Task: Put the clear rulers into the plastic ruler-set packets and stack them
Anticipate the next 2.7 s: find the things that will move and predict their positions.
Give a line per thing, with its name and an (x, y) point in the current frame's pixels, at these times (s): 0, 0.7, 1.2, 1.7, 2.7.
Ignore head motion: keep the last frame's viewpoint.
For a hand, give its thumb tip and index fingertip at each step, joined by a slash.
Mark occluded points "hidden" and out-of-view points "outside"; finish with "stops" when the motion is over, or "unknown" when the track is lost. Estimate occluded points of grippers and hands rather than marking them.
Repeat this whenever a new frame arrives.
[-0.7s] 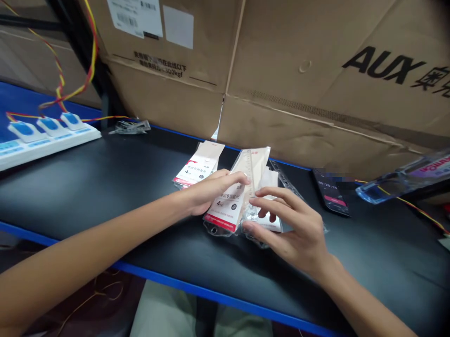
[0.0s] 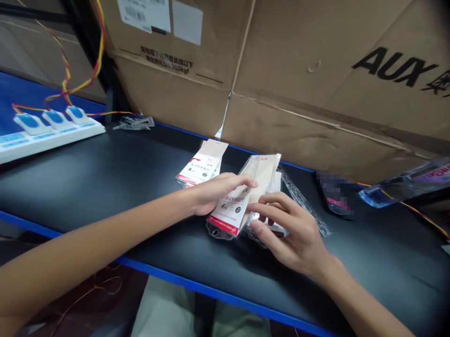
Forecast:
filled red-and-white ruler-set packet: (243, 195) (250, 191) (259, 194) (258, 194) (262, 200)
left hand: (260, 185)/(253, 190) (253, 195)/(252, 177) (266, 201)/(265, 181) (255, 211)/(255, 195) (215, 161)/(219, 157)
right hand: (256, 225)/(248, 210) (276, 191)/(268, 185) (273, 193)/(273, 186) (269, 198)/(265, 196) (301, 185)/(299, 182)

